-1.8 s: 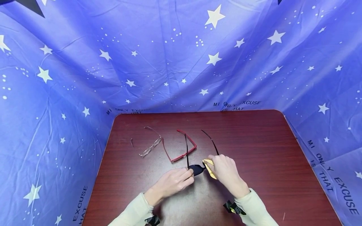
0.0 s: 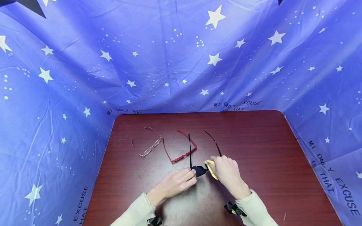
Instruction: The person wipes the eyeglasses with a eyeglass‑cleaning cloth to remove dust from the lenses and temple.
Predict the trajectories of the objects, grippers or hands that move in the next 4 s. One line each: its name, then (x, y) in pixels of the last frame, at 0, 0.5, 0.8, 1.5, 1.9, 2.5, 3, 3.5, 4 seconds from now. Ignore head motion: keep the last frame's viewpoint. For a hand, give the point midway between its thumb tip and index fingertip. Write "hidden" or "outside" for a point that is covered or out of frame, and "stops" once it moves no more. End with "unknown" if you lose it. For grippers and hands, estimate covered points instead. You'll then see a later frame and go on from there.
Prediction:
black sunglasses: (206, 169) (206, 170) (207, 170) (200, 153) (197, 147) (201, 153) stops
yellow cleaning cloth: (211, 168) (216, 166) (212, 168) (214, 167) (208, 169) (198, 176) stops
left hand: (198, 180) (198, 180) (198, 179) (190, 163) (188, 160) (192, 165) stops
right hand: (215, 166) (222, 165) (215, 165) (215, 159) (210, 161) (202, 165) stops

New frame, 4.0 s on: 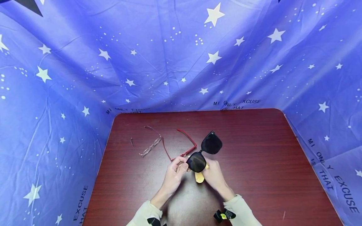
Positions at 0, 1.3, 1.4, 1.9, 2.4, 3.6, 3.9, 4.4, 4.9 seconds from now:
black sunglasses: (202, 153) (189, 141) (191, 142) (190, 142) (193, 144) (192, 145) (189, 142) (185, 141) (201, 155)
yellow cleaning cloth: (200, 175) (198, 168) (199, 168) (201, 166) (198, 168) (197, 169) (204, 167) (210, 156) (218, 150)
left hand: (193, 164) (188, 159) (190, 160) (189, 160) (191, 162) (190, 163) (186, 161) (183, 161) (195, 173)
right hand: (203, 164) (201, 168) (200, 168) (205, 167) (198, 167) (199, 168) (206, 169) (215, 157) (221, 147)

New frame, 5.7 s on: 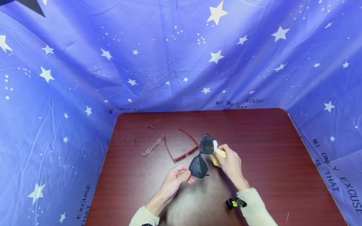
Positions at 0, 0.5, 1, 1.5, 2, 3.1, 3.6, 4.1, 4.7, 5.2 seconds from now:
black sunglasses: (201, 154) (206, 158) (204, 158) (205, 159) stops
yellow cleaning cloth: (218, 155) (223, 146) (215, 160) (220, 154) (220, 154) (224, 151) (222, 159) (224, 150) (224, 156) (224, 159)

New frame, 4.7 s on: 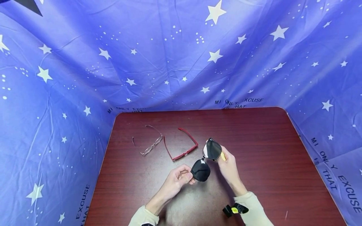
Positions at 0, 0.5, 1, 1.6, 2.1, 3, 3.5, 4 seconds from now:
black sunglasses: (204, 159) (205, 160) (210, 151) (219, 139) (221, 142) (219, 143) stops
yellow cleaning cloth: (223, 156) (223, 159) (220, 166) (221, 171) (224, 172) (241, 153) (223, 157) (221, 160)
left hand: (198, 176) (199, 176) (203, 168) (211, 152) (213, 149) (212, 146) (206, 154) (188, 159)
right hand: (218, 149) (219, 152) (225, 163) (231, 169) (235, 171) (251, 156) (225, 164) (215, 168)

